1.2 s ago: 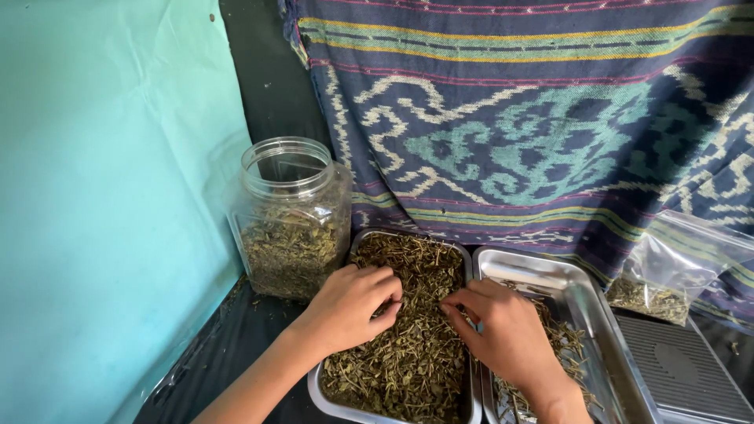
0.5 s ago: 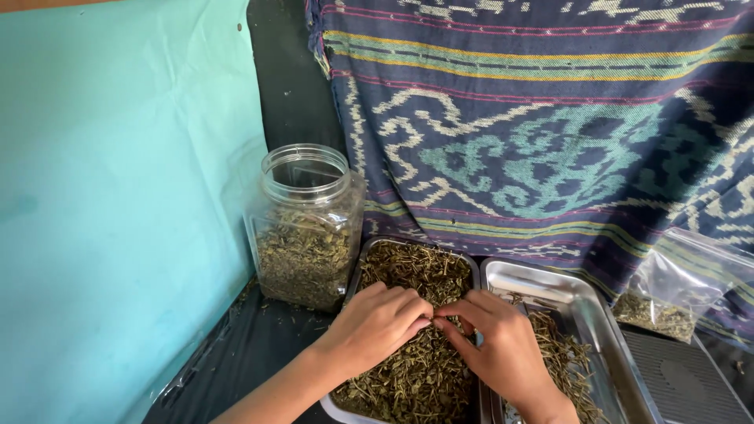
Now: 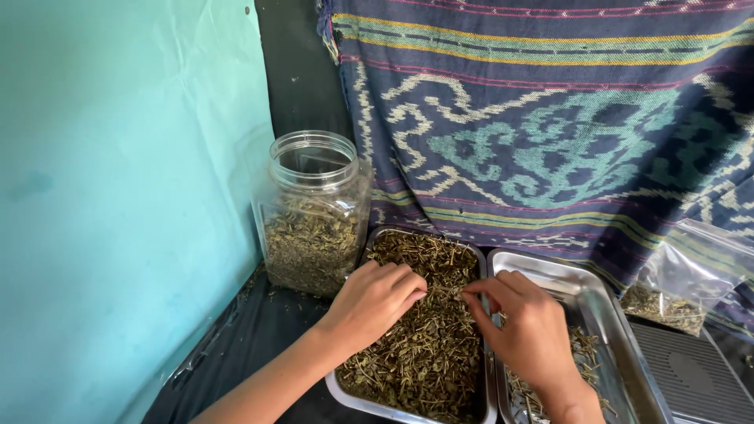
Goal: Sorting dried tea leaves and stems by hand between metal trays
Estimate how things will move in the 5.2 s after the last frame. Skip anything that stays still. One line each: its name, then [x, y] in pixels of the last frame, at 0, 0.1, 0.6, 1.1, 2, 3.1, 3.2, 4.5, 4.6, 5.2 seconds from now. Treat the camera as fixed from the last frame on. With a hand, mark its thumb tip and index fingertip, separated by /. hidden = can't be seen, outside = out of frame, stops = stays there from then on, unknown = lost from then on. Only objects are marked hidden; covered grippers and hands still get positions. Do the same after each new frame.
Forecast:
thin dried tea stem: [463, 293] [475, 283] [552, 308] hidden hidden hidden hidden hidden hidden hidden
left hand: [418, 293]/[421, 289] [413, 286]/[416, 279] [418, 282]/[412, 278] [420, 284]/[423, 281] [409, 285]/[413, 281] [431, 311]/[427, 307] [431, 309]/[427, 304] [412, 281]/[411, 276] [412, 280]/[411, 273] [423, 292]/[422, 286]
right hand: [469, 297]/[468, 292] [483, 291]/[485, 285] [556, 314]/[558, 322] [533, 292]/[535, 288] [541, 294]/[544, 287] [446, 319]/[444, 309] [447, 320]/[446, 303] [457, 287]/[454, 275] [440, 292]/[435, 282] [445, 285]/[437, 278]

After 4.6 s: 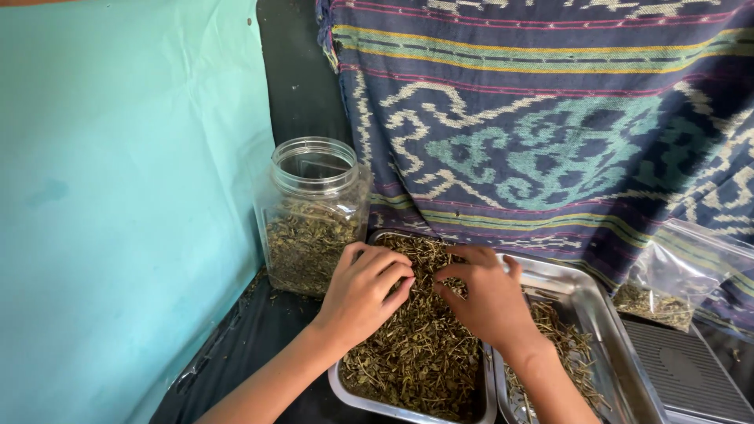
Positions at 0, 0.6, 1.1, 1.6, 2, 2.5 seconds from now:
thin dried tea stem: hidden [438, 277] [517, 286] hidden hidden hidden
left hand: [412, 279]/[411, 273] [423, 291]/[422, 284] [422, 290]/[422, 284] [424, 293]/[422, 291] [448, 321]/[440, 308] [425, 294]/[422, 292]
right hand: [439, 291]/[434, 281] [444, 284]/[436, 276] [532, 299]/[521, 287] [453, 319]/[452, 314] [442, 319]/[448, 318] [439, 334]/[435, 328]

